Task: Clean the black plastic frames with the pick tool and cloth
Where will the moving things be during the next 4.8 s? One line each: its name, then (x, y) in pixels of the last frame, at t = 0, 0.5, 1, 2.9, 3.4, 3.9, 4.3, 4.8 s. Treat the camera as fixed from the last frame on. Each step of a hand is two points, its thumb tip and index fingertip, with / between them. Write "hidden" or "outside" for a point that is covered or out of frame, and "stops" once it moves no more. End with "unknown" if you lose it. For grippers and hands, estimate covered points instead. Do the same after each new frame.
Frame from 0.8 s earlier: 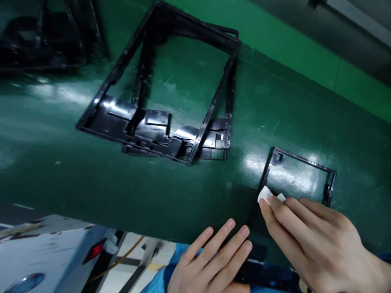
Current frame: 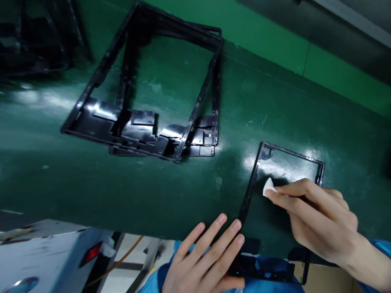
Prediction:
black plastic frame: (281, 210) (280, 212) (279, 211) hidden hidden hidden (269, 192) (268, 192)
white cloth with pick tool: (269, 188) (262, 189) (256, 195) (235, 222) (235, 204) (238, 188) (236, 190) (232, 212)
right hand: (291, 195)/(270, 196) (277, 198)/(262, 195) (269, 213)/(251, 205) (251, 246)/(229, 238) (256, 225)/(229, 214) (253, 204)/(235, 196) (249, 200)/(243, 211) (241, 235)/(243, 242)

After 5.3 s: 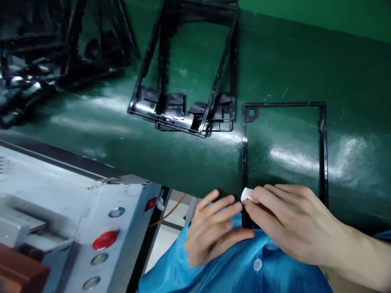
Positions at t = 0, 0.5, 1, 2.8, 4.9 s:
white cloth with pick tool: (247, 195) (247, 200) hidden (349, 132) hidden
left hand: (246, 231)/(238, 216) (252, 221)/(246, 191) (260, 225)/(250, 194) unknown

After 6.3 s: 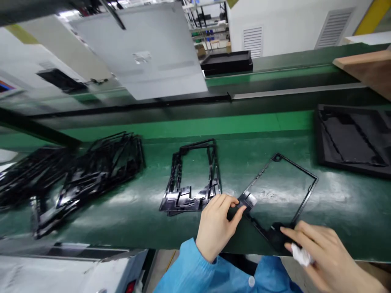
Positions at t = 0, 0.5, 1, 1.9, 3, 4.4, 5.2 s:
black plastic frame: (278, 202) (277, 231) (271, 222) (271, 225) stops
white cloth with pick tool: (301, 255) (271, 196) (270, 207) (269, 207) (269, 207) (269, 206) (269, 203)
left hand: (241, 205)/(239, 207) (237, 194)/(236, 196) (234, 197)/(238, 197) (234, 199)/(236, 200) (233, 197)/(237, 198) (237, 194)/(240, 198) (238, 192)/(242, 191)
right hand: (297, 247)/(283, 231) (273, 191)/(270, 194) (274, 199)/(273, 208) (275, 199)/(274, 207) (276, 199)/(273, 207) (276, 198)/(273, 207) (273, 196)/(271, 203)

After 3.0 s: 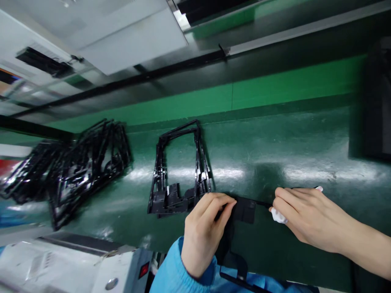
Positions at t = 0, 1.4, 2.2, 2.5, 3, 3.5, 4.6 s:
black plastic frame: (284, 248) (286, 249) (284, 249) (286, 238) (290, 220) (291, 220) (270, 214)
white cloth with pick tool: (279, 216) (278, 216) (278, 213) (297, 201) (337, 214) (339, 236) (291, 210)
left hand: (230, 203)/(235, 205) (235, 199)/(239, 204) (235, 197)/(240, 197) (247, 168)/(253, 166) (273, 160)/(277, 152) (304, 171)/(321, 163) (291, 171)/(292, 173)
right hand: (289, 205)/(284, 216) (289, 205)/(284, 216) (285, 203)/(281, 212) (288, 199)/(281, 197) (314, 198)/(307, 192) (310, 219)/(310, 197) (294, 209)/(297, 210)

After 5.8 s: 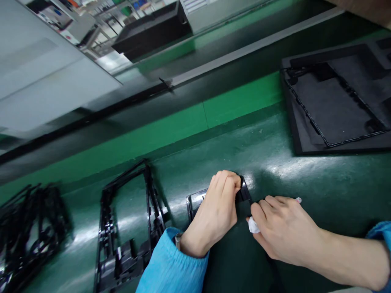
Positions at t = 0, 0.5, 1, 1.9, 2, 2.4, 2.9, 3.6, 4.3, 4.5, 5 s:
left hand: (232, 187)/(240, 193) (239, 190)/(247, 185) (241, 189)/(246, 188) (233, 189)/(243, 196) (232, 190)/(242, 197) (235, 191)/(242, 197) (234, 189)/(241, 196) (237, 193)/(241, 195) (239, 195)/(242, 199) (238, 191)/(242, 194) (241, 194)/(242, 199)

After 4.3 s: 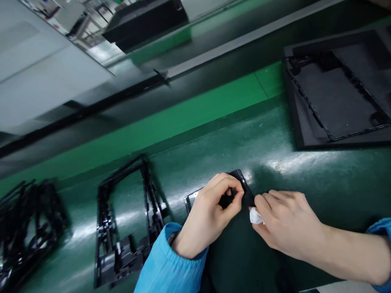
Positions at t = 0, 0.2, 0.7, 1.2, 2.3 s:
white cloth with pick tool: (255, 216) (255, 215) (256, 216) (257, 215) (260, 230)
left hand: (238, 190)/(242, 194) (237, 186)/(241, 189) (240, 189)/(242, 194) (240, 195)/(246, 198) (246, 192)/(250, 192)
right hand: (261, 213)/(264, 216) (260, 212)/(264, 215) (260, 211)/(264, 215) (260, 207)/(264, 215) (269, 229)/(270, 233)

